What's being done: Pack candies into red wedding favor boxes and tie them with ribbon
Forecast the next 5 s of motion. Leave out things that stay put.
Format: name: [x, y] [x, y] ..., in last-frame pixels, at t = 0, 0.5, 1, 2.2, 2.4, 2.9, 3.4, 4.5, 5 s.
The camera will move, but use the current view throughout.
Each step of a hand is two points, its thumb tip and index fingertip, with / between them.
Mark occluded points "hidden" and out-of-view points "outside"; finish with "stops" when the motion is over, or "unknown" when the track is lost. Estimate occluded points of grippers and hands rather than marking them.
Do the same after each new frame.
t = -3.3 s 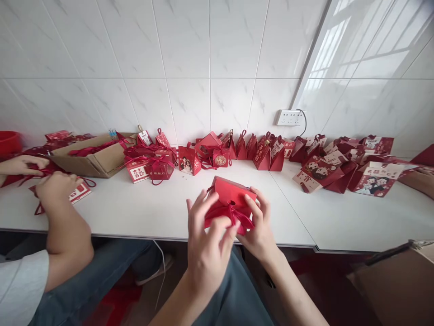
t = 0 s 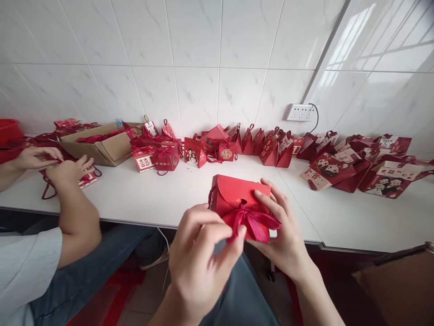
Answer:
red favor box with ribbon bow and cord handle: [241, 207] [241, 207] [257, 205] [377, 239] [390, 241] [428, 260] outside outside hidden
left hand: [234, 225]/[234, 235] [248, 239]/[250, 249] [253, 231]/[256, 241] [384, 264]/[383, 274] [393, 266]/[389, 274] outside outside outside outside
right hand: [244, 228]/[256, 191] [249, 223]/[255, 192] [258, 223]/[278, 189] [378, 258]/outside [395, 261]/outside outside outside outside unknown

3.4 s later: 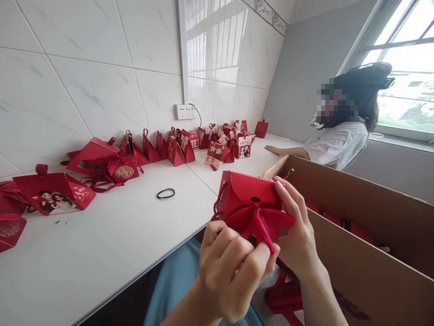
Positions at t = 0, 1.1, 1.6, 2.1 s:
red favor box with ribbon bow and cord handle: [252, 208] [288, 196] [424, 203] [325, 186]
left hand: [266, 244]/[267, 249] [250, 251]/[255, 254] [276, 211]/[287, 199] [276, 205]/[282, 192]
right hand: [257, 217]/[278, 182] [298, 201]/[275, 194] [412, 220]/[411, 206] [318, 192]/[324, 179]

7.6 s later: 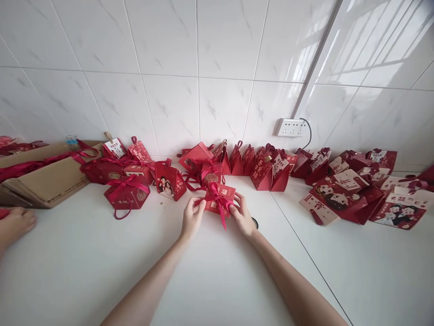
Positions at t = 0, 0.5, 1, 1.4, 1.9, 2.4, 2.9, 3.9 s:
red favor box with white label and ribbon bow: [220, 199] [221, 199] [222, 203] [223, 203] [217, 208] stops
left hand: [206, 201]/[204, 202] [215, 214]/[212, 219] [208, 203]/[209, 211] [216, 216]/[212, 202] [207, 201]/[201, 198] [208, 203]/[205, 210] [205, 202]/[197, 215] [205, 203]/[197, 216]
right hand: [229, 203]/[232, 193] [231, 203]/[234, 203] [233, 202]/[237, 206] [234, 200]/[238, 207] [227, 206]/[230, 212] [233, 199]/[236, 209] [234, 202]/[238, 210] [235, 201]/[241, 209]

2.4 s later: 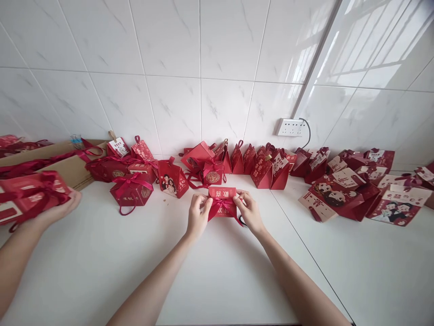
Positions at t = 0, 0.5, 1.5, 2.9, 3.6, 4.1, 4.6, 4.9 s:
red favor box with white label and ribbon bow: [222, 202] [221, 203] [220, 203] [215, 203] [214, 202] [213, 201] [217, 206] [219, 205]
left hand: [210, 198]/[208, 206] [207, 198]/[200, 210] [207, 199]/[200, 211] unknown
right hand: [235, 195]/[237, 205] [235, 197]/[239, 206] [236, 196]/[242, 204] [205, 220]/[208, 233] [242, 196]/[241, 218] [225, 214]/[236, 220] [241, 201]/[240, 210] [230, 203]/[237, 212]

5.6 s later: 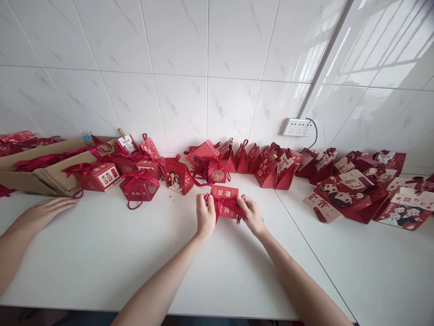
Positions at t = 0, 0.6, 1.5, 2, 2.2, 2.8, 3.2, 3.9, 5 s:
left hand: [210, 195]/[209, 202] [217, 197]/[213, 202] [223, 199]/[211, 186] [225, 204]/[213, 188] stops
right hand: [237, 197]/[241, 209] [227, 209]/[237, 191] [225, 214]/[223, 207] [222, 216]/[219, 222] [225, 218]/[227, 222] [231, 214]/[243, 221] [239, 211]/[247, 216] [237, 200]/[243, 206] [230, 219]/[243, 181]

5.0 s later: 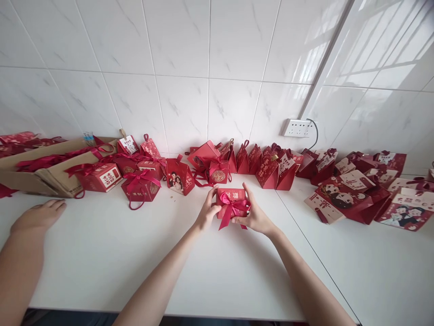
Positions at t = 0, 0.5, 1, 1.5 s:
left hand: [223, 203]/[219, 186] [229, 212]/[219, 184] [224, 204]/[227, 204] [223, 212]/[226, 207]
right hand: [232, 219]/[245, 181] [234, 218]/[243, 184] [228, 215]/[248, 182] [233, 208]/[252, 180]

